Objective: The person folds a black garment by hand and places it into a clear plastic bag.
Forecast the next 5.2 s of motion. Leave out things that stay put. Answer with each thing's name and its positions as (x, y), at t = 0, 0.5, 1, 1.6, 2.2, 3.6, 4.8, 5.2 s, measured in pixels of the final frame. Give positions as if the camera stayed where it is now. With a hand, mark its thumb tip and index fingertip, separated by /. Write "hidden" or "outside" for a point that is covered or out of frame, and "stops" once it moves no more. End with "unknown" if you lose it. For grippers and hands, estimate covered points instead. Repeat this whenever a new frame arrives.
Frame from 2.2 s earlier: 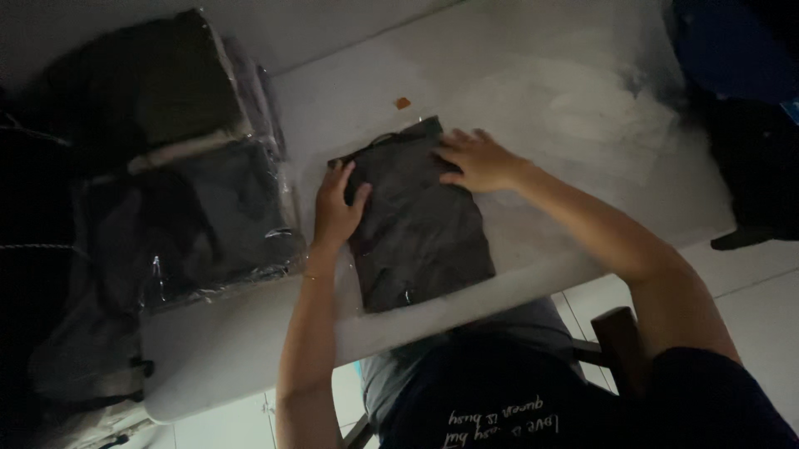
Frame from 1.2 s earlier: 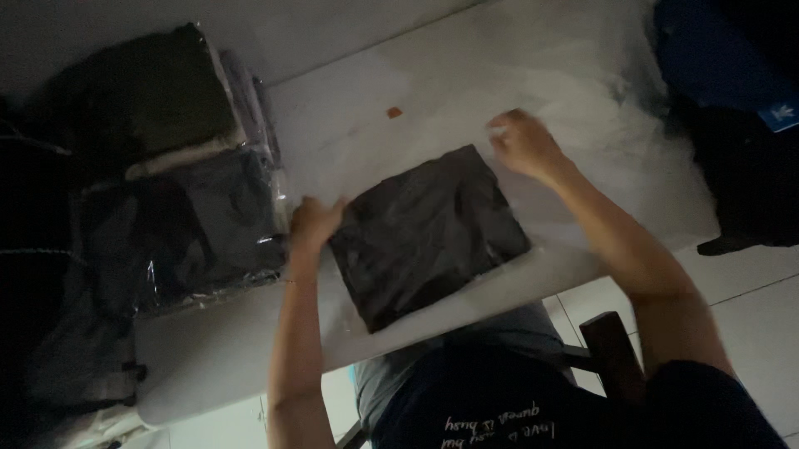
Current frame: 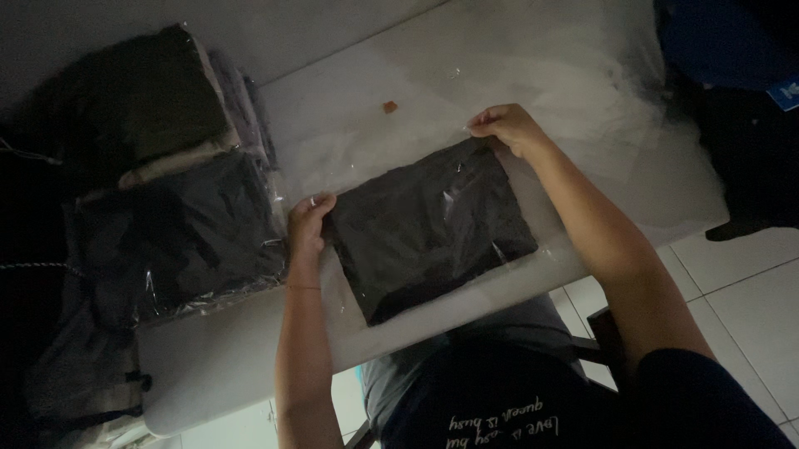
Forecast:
black garment in clear plastic bag: (428, 228) (426, 216) (395, 165) (414, 166) (411, 172) (411, 173) (407, 168) (405, 172)
left hand: (336, 190)/(327, 193) (324, 184)/(316, 186) (279, 138)/(290, 140) (367, 272)/(356, 250) (336, 228)/(338, 217) (321, 222)/(331, 223) (407, 200)/(397, 168) (388, 184)/(373, 157)
right hand: (465, 133)/(471, 127) (470, 111)/(479, 111) (489, 56)/(489, 58) (528, 202)/(512, 190) (489, 131)/(491, 137) (491, 116)/(491, 126) (452, 143)/(455, 125) (428, 155)/(435, 118)

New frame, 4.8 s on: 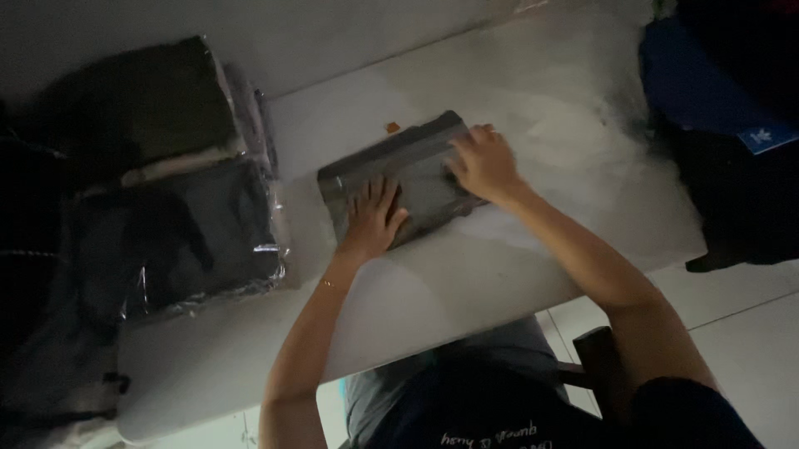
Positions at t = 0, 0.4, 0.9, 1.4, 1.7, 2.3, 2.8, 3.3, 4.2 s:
left hand: (404, 210)/(396, 180) (387, 194)/(373, 168) (389, 195)/(376, 170) (391, 196)/(377, 173) (391, 195)/(378, 174) (391, 196)/(377, 172) (388, 194)/(375, 172) (331, 188)/(317, 182) (374, 198)/(365, 179)
right hand: (449, 159)/(453, 143) (426, 169)/(435, 136) (424, 172)/(434, 140) (424, 177)/(432, 144) (424, 178)/(433, 145) (425, 179)/(435, 144) (424, 175)/(433, 145) (473, 136)/(489, 118) (474, 136)/(476, 135)

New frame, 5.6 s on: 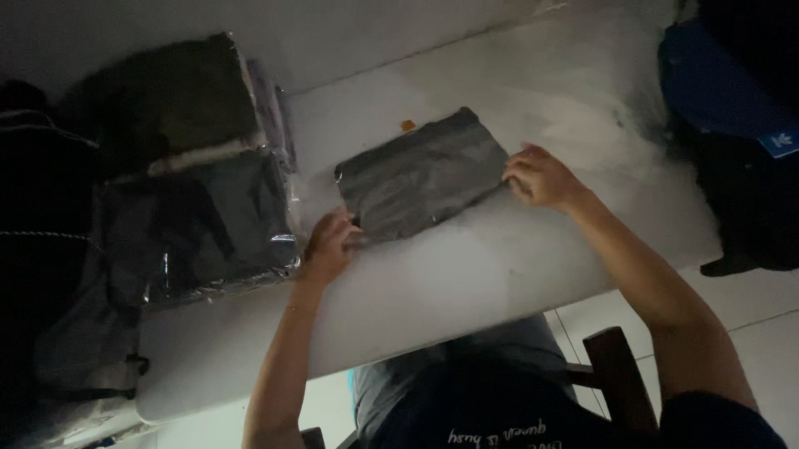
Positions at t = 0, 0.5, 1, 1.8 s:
black garment in clear plastic bag: (422, 175) (429, 192) (438, 202) (448, 195)
left hand: (349, 247)/(358, 233) (300, 181)/(312, 198) (350, 211)/(318, 196) (382, 229)/(366, 201)
right hand: (510, 182)/(507, 177) (522, 98)/(533, 82) (493, 166)/(523, 120) (513, 191)/(504, 176)

